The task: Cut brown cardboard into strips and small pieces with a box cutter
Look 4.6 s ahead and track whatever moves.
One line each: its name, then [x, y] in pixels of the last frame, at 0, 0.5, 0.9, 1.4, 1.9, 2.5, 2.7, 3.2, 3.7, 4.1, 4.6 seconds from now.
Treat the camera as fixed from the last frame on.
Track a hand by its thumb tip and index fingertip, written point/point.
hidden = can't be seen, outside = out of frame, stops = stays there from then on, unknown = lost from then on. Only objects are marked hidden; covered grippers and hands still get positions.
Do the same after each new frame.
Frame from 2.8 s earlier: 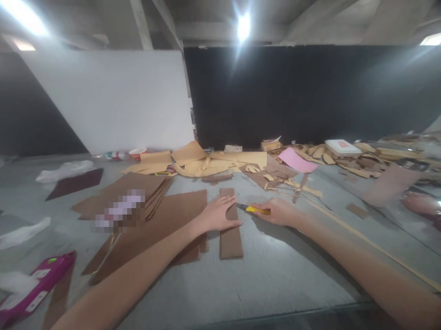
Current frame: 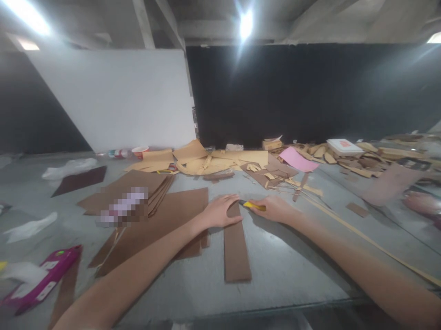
yellow box cutter: [254, 205] [251, 205] [249, 203] [256, 190] [240, 186] [258, 188] stops
stack of brown cardboard strips: [235, 238] [235, 238] [236, 238] [236, 238] [236, 238] [235, 238] [235, 237] [235, 235] [234, 233] [226, 222] [224, 227]
left hand: [243, 220]/[242, 199] [243, 220]/[241, 198] [243, 220]/[239, 196] [243, 220]/[235, 191] [243, 220]/[232, 190] [243, 221]/[232, 190] [243, 220]/[233, 189] [242, 220]/[232, 189] [241, 219]/[231, 189] [229, 192]/[235, 196] [233, 200]/[240, 204]
right hand: [253, 209]/[249, 203] [250, 207]/[248, 201] [249, 204]/[247, 200] [256, 191]/[255, 191] [244, 189]/[238, 185] [232, 193]/[234, 195] [232, 192]/[233, 194] [232, 194]/[232, 197] [232, 194]/[231, 197] [238, 185]/[236, 186] [237, 186]/[233, 184]

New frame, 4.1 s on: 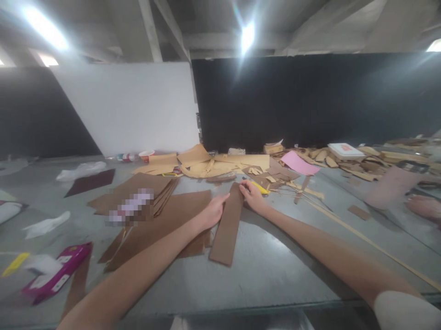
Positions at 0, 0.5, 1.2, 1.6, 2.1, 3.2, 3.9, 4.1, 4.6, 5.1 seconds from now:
left hand: [232, 193]/[237, 197] [235, 201]/[242, 205] [234, 202]/[240, 204] [233, 201]/[240, 203] [227, 194]/[242, 203] [230, 196]/[244, 210] [235, 201]/[240, 210] [236, 202]/[241, 211] [236, 202]/[240, 212] [239, 205]/[240, 211]
right hand: [240, 186]/[239, 188] [239, 187]/[235, 186] [235, 190]/[235, 187] [237, 188]/[233, 187] [237, 188]/[234, 187] [242, 184]/[238, 182] [239, 186]/[236, 182] [238, 188]/[236, 183] [240, 186]/[235, 182] [238, 188]/[237, 177]

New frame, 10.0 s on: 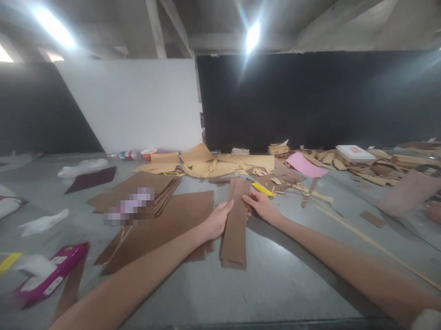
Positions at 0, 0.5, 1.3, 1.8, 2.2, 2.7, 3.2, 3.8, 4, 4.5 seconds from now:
stack of brown cardboard strips: [236, 222] [239, 222] [237, 222] [230, 225] [230, 225] [246, 235] [243, 235] [241, 232] [240, 232] [245, 214]
brown cardboard strip: hidden hidden hidden hidden hidden hidden hidden hidden [230, 223] [213, 204]
left hand: [235, 200]/[243, 205] [235, 199]/[239, 203] [245, 211]/[245, 202] [238, 199]/[247, 219] [234, 197]/[248, 211] [243, 207]/[244, 202] [242, 208]/[238, 212] [237, 203]/[237, 209] [237, 203]/[235, 208] [217, 176]/[215, 179]
right hand: [243, 196]/[246, 203] [242, 197]/[244, 201] [242, 196]/[241, 196] [249, 189]/[252, 184] [250, 188]/[252, 184] [246, 193]/[246, 187] [242, 195]/[251, 202] [245, 194]/[248, 200] [245, 194]/[248, 199] [255, 184]/[261, 196]

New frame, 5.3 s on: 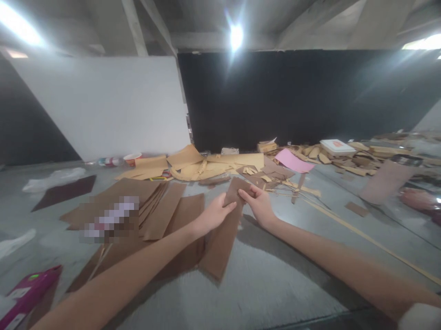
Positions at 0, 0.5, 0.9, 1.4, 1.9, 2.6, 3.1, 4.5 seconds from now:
stack of brown cardboard strips: [225, 227] [219, 222] [210, 217] [207, 220] [212, 222] [213, 224] stops
left hand: [242, 203]/[241, 198] [238, 201]/[241, 196] [231, 203]/[235, 195] [222, 212]/[221, 209] [233, 219]/[235, 207] [226, 217]/[233, 213] [226, 218]/[234, 213] [229, 223]/[241, 214]
right hand: [239, 191]/[242, 196] [246, 183]/[246, 191] [243, 186]/[245, 197] [239, 200]/[242, 207] [245, 203]/[247, 211] [245, 205]/[243, 207] [242, 218]/[245, 222] [244, 220]/[245, 227]

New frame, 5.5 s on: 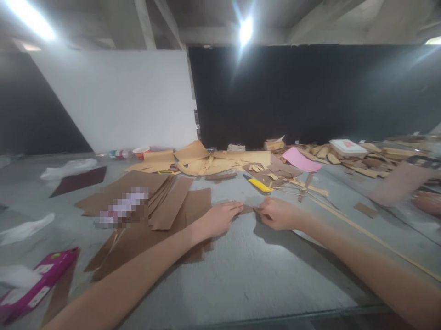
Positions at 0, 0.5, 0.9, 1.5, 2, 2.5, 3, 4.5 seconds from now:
right hand: [259, 215]/[263, 221] [258, 204]/[260, 209] [255, 210]/[252, 213] [256, 213]/[257, 216] [253, 215]/[246, 211] [254, 212]/[258, 220] [261, 211]/[263, 218] [258, 207]/[262, 217]

